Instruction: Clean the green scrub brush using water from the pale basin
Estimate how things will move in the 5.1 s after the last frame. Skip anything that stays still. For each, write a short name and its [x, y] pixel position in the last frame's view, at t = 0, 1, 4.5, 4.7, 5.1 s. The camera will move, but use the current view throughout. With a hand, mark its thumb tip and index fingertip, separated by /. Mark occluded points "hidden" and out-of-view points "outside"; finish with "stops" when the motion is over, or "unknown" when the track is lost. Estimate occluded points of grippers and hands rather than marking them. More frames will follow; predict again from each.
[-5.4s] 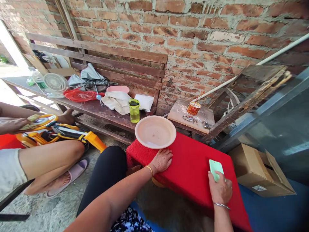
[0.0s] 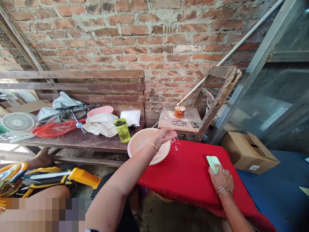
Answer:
green scrub brush: [214, 164] [215, 165] hidden [216, 153] [189, 154]
left hand: [169, 127]/[171, 128] [178, 171]/[176, 160] [173, 165]/[174, 164] stops

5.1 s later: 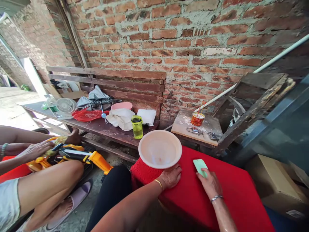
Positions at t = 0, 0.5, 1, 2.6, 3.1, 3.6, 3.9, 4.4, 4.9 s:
green scrub brush: [201, 168] [202, 174] [248, 197] hidden [189, 171] [248, 194] [205, 183] [235, 197] [198, 186]
right hand: [199, 172]/[201, 171] [201, 178]/[203, 177] [241, 195]/[245, 198] unknown

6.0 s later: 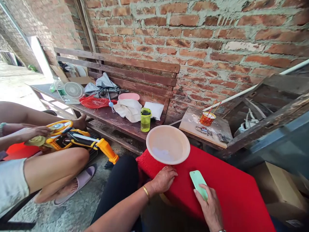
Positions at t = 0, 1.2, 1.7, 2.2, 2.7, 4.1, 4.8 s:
green scrub brush: [199, 184] [209, 188] [222, 199] [184, 190] [208, 201] [232, 207] [236, 205]
left hand: [174, 177]/[179, 176] [172, 186]/[173, 176] [170, 185]/[172, 175] [169, 184]/[171, 174] [167, 184]/[171, 174] [170, 172]/[173, 172] [175, 171]/[172, 169]
right hand: [196, 189]/[198, 186] [203, 190]/[208, 191] [216, 201]/[223, 203] [181, 196]/[184, 191] [203, 208]/[209, 205] [231, 216]/[231, 211] [233, 214]/[233, 207]

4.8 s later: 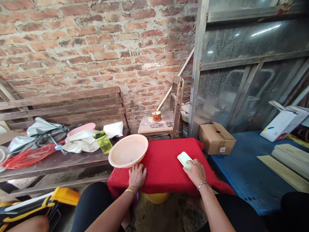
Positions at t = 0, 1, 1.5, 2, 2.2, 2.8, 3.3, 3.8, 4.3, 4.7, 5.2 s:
green scrub brush: [186, 160] [198, 156] [186, 154] [201, 155] [186, 154] [195, 153] [191, 153] [196, 153] stops
right hand: [186, 167]/[186, 163] [196, 159]/[198, 157] [185, 159]/[186, 156] [197, 157]/[200, 156] [185, 159]/[186, 157] [193, 157]/[196, 155] [189, 157]/[191, 155] [193, 157]/[197, 155] stops

